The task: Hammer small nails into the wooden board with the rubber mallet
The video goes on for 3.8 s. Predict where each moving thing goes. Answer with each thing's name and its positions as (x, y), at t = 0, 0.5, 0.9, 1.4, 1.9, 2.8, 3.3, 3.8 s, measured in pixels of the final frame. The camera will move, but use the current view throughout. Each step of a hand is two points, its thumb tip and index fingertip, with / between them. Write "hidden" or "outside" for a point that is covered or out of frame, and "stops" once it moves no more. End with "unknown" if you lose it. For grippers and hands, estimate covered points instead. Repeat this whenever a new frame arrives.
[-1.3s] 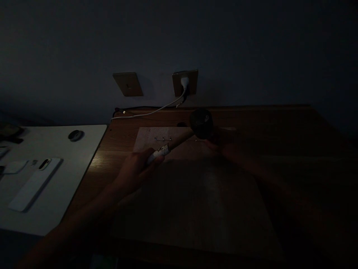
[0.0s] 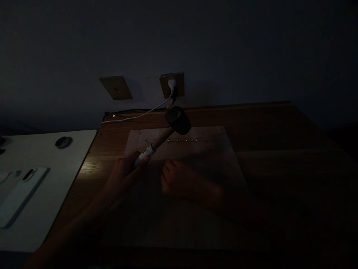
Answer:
rubber mallet with wooden handle: (163, 137) (169, 138) (169, 139) (174, 140) (191, 142) (189, 179) stops
wooden board: (182, 179) (182, 179) (182, 179) (182, 179) (182, 179) (182, 179) (214, 175) (291, 165)
left hand: (149, 159)/(142, 168) (153, 158)/(147, 167) (153, 159)/(146, 168) (157, 158)/(151, 167) (170, 156)/(165, 161) (138, 196)/(141, 179) (156, 187)/(155, 166) (247, 222)/(253, 190)
right hand: (164, 176)/(166, 181) (210, 139)/(205, 138) (210, 140)/(204, 138) (207, 140)/(203, 136) (220, 144)/(221, 130) (237, 173)/(229, 165) (275, 169)/(265, 164) outside/(356, 163)

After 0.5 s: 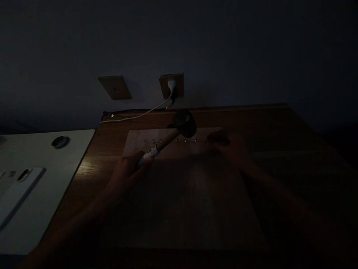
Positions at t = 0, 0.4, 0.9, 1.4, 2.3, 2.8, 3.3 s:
rubber mallet with wooden handle: (168, 139) (168, 139) (173, 140) (190, 143) (188, 180) stops
wooden board: (180, 179) (180, 179) (180, 179) (180, 179) (180, 179) (212, 176) (288, 166)
left hand: (153, 159)/(146, 167) (152, 159)/(145, 169) (156, 159)/(150, 167) (170, 157)/(164, 162) (136, 197)/(140, 180) (156, 188)/(154, 166) (245, 222)/(251, 191)
right hand: (209, 140)/(204, 139) (209, 141)/(203, 139) (206, 141)/(202, 136) (219, 144)/(220, 131) (235, 174)/(228, 166) (272, 170)/(263, 165) (355, 163)/(348, 164)

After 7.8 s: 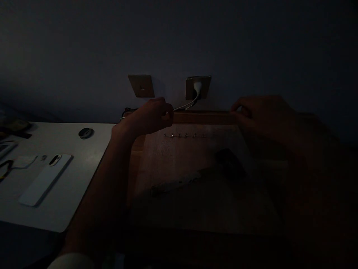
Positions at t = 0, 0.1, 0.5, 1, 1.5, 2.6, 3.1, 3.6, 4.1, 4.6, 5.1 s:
left hand: (170, 121)/(168, 120) (165, 126)/(166, 122) (162, 136)/(166, 132) (163, 131)/(170, 130) (170, 134)/(172, 138) (173, 130)/(178, 134) (186, 144)/(192, 148) (185, 141)/(190, 138) (174, 133)/(180, 137) (179, 133)/(178, 134) (181, 132)/(186, 134)

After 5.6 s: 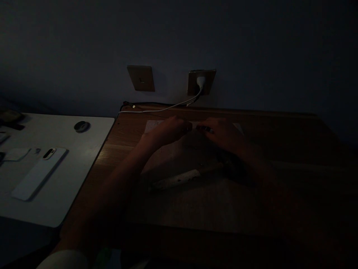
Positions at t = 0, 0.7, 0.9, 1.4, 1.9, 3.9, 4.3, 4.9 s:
wooden board: (198, 170) (198, 170) (198, 170) (198, 170) (197, 172) (138, 169) (132, 168) (202, 177)
left hand: (183, 130)/(188, 134) (190, 141)/(191, 144) (187, 154)/(190, 155) (150, 168)/(157, 165) (126, 191)/(134, 176) (56, 175)/(78, 170) (73, 170)/(73, 161) (135, 195)/(140, 174)
right hand: (202, 130)/(194, 130) (206, 144)/(202, 146) (202, 152)/(199, 153) (225, 127)/(226, 132) (258, 152)/(257, 159) (204, 205)/(200, 189) (191, 199)/(187, 188) (283, 203)/(279, 203)

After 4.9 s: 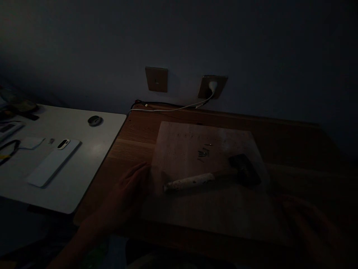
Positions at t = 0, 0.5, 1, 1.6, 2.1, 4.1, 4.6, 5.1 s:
rubber mallet with wooden handle: (220, 175) (220, 175) (223, 167) (228, 155) (134, 133) hidden hidden hidden
wooden board: (210, 175) (214, 167) stops
small metal nail: hidden hidden hidden hidden hidden hidden (208, 131) (180, 129)
left hand: (147, 187)/(151, 168) (149, 172)/(150, 164) (179, 183)/(189, 170) (189, 169)/(189, 162) (131, 158)/(124, 173) unknown
right hand: (288, 203)/(283, 204) (283, 194)/(279, 195) (284, 184)/(284, 185) (293, 188)/(289, 184) (263, 182)/(260, 177) (213, 137)/(207, 138) (208, 131)/(206, 131) (183, 131)/(178, 131)

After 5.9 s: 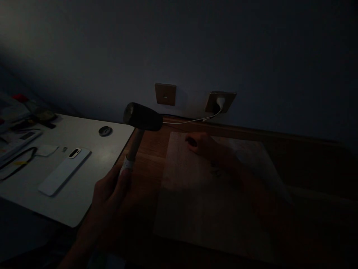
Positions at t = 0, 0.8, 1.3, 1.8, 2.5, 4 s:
rubber mallet with wooden handle: (135, 145) (172, 151) (165, 148) (168, 151) (174, 151) (179, 150)
left hand: (131, 171)/(131, 178) (160, 167)/(160, 175) (154, 169)/(150, 177) (156, 169)/(154, 179) (162, 171)/(160, 176) (168, 168)/(163, 175)
right hand: (189, 145)/(184, 144) (216, 140)/(213, 134) (210, 152)/(206, 151) (197, 145)/(192, 144) (195, 145)/(190, 137) (208, 153)/(206, 151)

